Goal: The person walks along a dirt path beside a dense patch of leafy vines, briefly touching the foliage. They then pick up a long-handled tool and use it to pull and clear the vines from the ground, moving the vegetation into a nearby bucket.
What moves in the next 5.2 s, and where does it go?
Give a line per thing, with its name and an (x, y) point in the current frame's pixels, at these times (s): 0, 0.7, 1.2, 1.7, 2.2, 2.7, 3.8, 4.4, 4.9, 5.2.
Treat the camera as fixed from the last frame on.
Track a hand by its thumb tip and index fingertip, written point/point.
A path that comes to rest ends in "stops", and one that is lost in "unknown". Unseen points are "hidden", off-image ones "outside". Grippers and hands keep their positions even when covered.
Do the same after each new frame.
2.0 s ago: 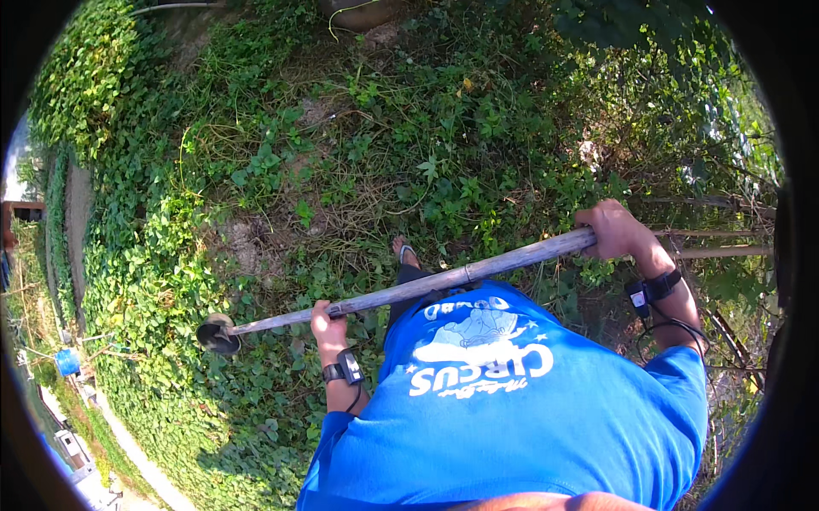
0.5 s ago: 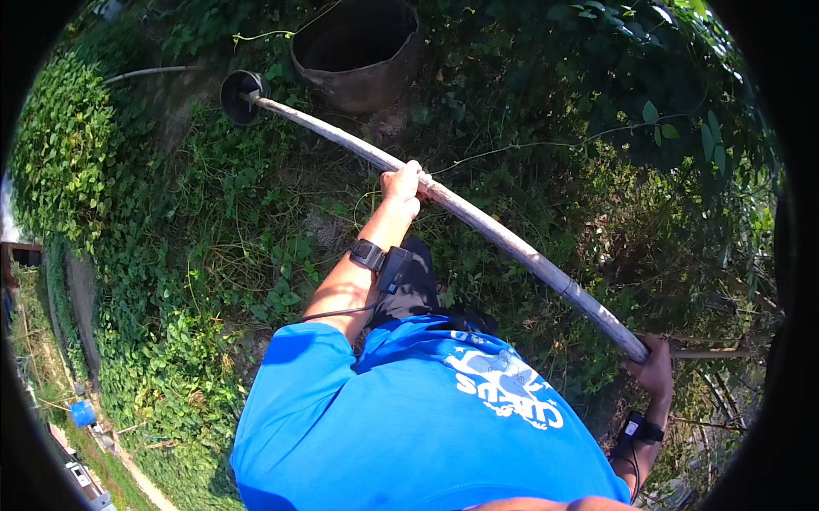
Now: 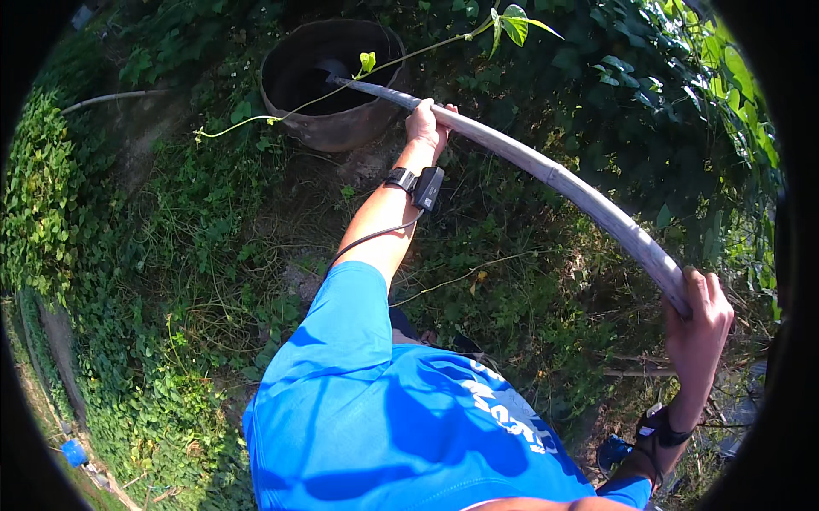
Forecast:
long-handled wooden ladle with black scoop: (493, 141) (380, 100) (432, 78) (438, 161) (479, 290) (517, 437) outside outside outside outside
left hand: (432, 100)/(433, 104) (370, 90)/(371, 93) (398, 81)/(400, 85) (394, 124)/(396, 129) (433, 201)/(432, 203) (517, 347)/(517, 347) outside outside outside outside
right hand: (673, 301)/(685, 273) (425, 120)/(418, 93) (544, 70)/(542, 46) (608, 307)/(606, 286) (552, 478)/(563, 464) outside outside outside outside outside

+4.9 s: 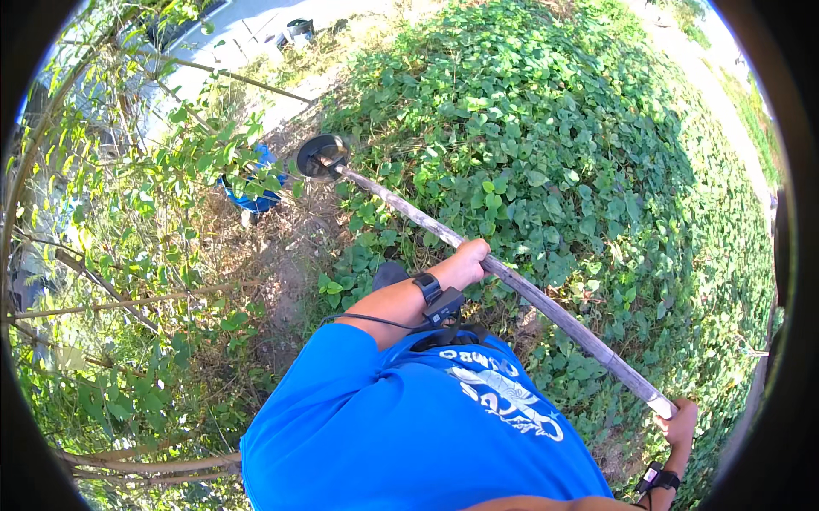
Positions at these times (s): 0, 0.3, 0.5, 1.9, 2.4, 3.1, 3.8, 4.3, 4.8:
long-handled wooden ladle with black scoop: (499, 270) (463, 195) (426, 155) (328, 22) (304, 19) (294, 10) (292, 9) (300, 8) (304, 9)
left hand: (489, 249)/(486, 246) (456, 182)/(453, 182) (426, 148)/(424, 148) (320, 39)/(319, 38) (299, 35)/(298, 35) (285, 19)/(284, 21) (287, 16)/(286, 17) (300, 16)/(298, 18) (304, 12)/(302, 13)
right hand: (659, 422)/(675, 418) (645, 356)/(662, 351) (611, 295)/(628, 286) (392, 2)/outside outside outside (312, 0)/(318, 1) (317, 2)/(320, 2) (328, 14)/(332, 14)

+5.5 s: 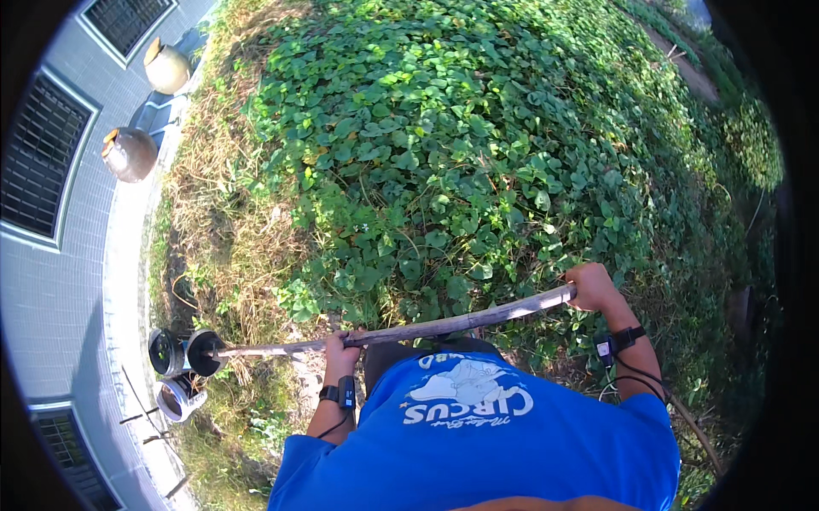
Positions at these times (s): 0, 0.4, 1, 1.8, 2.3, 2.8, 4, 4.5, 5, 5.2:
long-handled wooden ladle with black scoop: (384, 336) (515, 317) (577, 295) (634, 255) (659, 242) (703, 263) (732, 266) (751, 281) (768, 298) (766, 299)
left hand: (349, 338)/(348, 335) (445, 300)/(444, 296) (507, 232)/(505, 232) (571, 213)/(573, 214) (624, 205)/(623, 204) (675, 234)/(675, 233) (725, 254)/(724, 254) (748, 288)/(745, 286) (731, 248)/(730, 249) (717, 236)/(718, 236)
right hand: (570, 299)/(574, 286) (644, 350)/(650, 342) (649, 387)/(658, 379) (693, 329)/(696, 321) (686, 336)/(689, 335) (724, 342)/(726, 342) (735, 343)/(733, 347) (743, 322)/(741, 325) (758, 308)/(758, 309) (757, 308)/(757, 309)

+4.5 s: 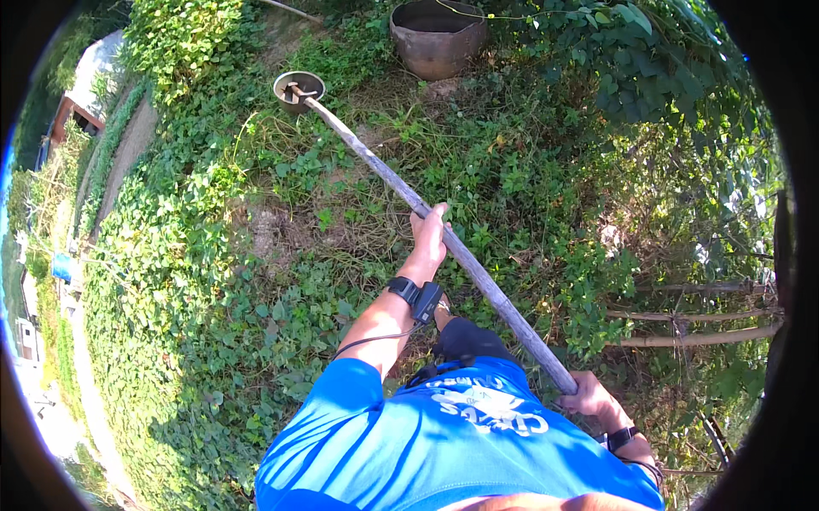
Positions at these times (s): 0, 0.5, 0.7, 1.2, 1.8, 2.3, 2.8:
long-handled wooden ladle with black scoop: (420, 207) (454, 33) (451, 35) (404, 20) (415, 15) (419, 4) outside
left hand: (441, 205)/(432, 209) (337, 269)/(339, 273) (324, 331)/(324, 335) (302, 238)/(305, 241) (301, 207)/(303, 209) (332, 177)/(335, 180) (327, 192)/(326, 196)
right hand: (558, 407)/(565, 397) (493, 109)/(499, 112) (486, 95)/(491, 98) (427, 55)/(431, 57) (437, 52)/(440, 52) (434, 43)/(437, 44) outside

